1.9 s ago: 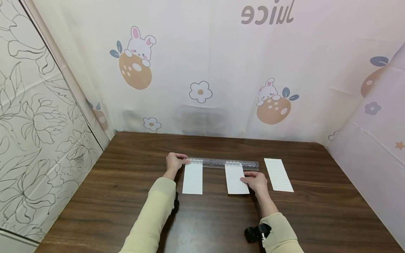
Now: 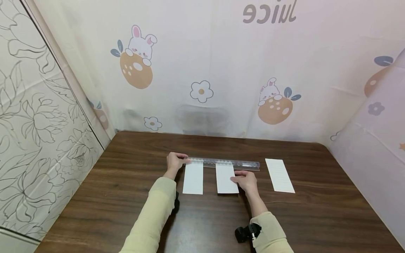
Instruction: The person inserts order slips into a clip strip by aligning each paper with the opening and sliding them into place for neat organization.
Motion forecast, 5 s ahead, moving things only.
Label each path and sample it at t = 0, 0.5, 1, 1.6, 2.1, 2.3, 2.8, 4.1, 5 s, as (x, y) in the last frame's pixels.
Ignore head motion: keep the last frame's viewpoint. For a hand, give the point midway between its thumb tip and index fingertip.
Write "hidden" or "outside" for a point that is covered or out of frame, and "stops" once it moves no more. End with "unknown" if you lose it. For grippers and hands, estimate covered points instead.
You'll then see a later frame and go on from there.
white paper order slip: (227, 178) (224, 178) (222, 178) (219, 177) (216, 178) stops
right hand: (239, 177) (236, 177) (235, 177) (231, 177) (229, 176) (228, 176) (227, 176) (226, 176) (236, 175)

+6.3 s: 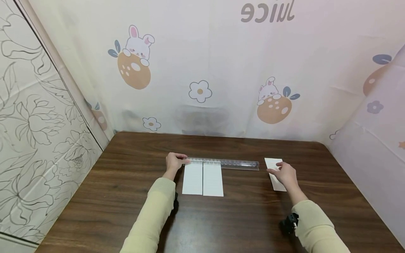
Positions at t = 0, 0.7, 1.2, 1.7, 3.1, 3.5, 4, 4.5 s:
white paper order slip: (278, 174) (279, 175) (279, 175) (278, 174) (274, 173) (273, 176) (272, 179) (268, 179)
right hand: (281, 169) (288, 176) (289, 176) (294, 174) (291, 170) (288, 174) (287, 178) (283, 178)

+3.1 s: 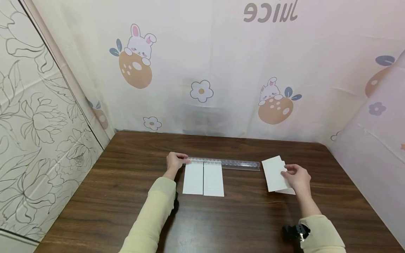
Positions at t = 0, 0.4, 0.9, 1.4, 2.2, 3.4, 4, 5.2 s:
white paper order slip: (275, 174) (274, 177) (273, 180) (269, 180) (263, 180) (256, 179) (253, 179) (248, 180)
right hand: (292, 171) (289, 175) (288, 179) (284, 179) (277, 178) (270, 178) (267, 179) (262, 178)

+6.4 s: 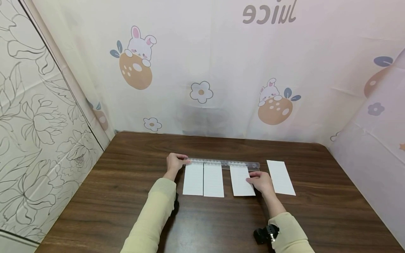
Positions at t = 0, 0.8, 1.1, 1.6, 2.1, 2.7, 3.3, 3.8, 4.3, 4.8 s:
white paper order slip: (242, 180) (237, 179) (236, 180) stops
right hand: (255, 179) (251, 178) (250, 178) (248, 178) (248, 178) (248, 178) (256, 176) (271, 175) (287, 173) (292, 175)

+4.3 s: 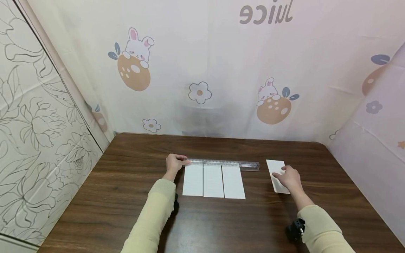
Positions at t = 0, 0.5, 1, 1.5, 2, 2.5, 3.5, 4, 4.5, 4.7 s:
white paper order slip: (280, 176) (281, 177) (280, 177) (281, 177) (281, 178) (281, 178) (280, 181) (279, 183) (275, 183) (273, 184)
right hand: (286, 172) (291, 174) (291, 178) (290, 178) (292, 177) (295, 177) (295, 179) (294, 181) (289, 183) (287, 183)

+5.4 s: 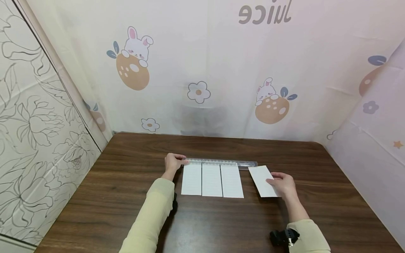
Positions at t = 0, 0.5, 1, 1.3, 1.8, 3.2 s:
white paper order slip: (265, 181) (259, 181) (255, 180) (254, 179) stops
right hand: (277, 179) (272, 179) (267, 179) stops

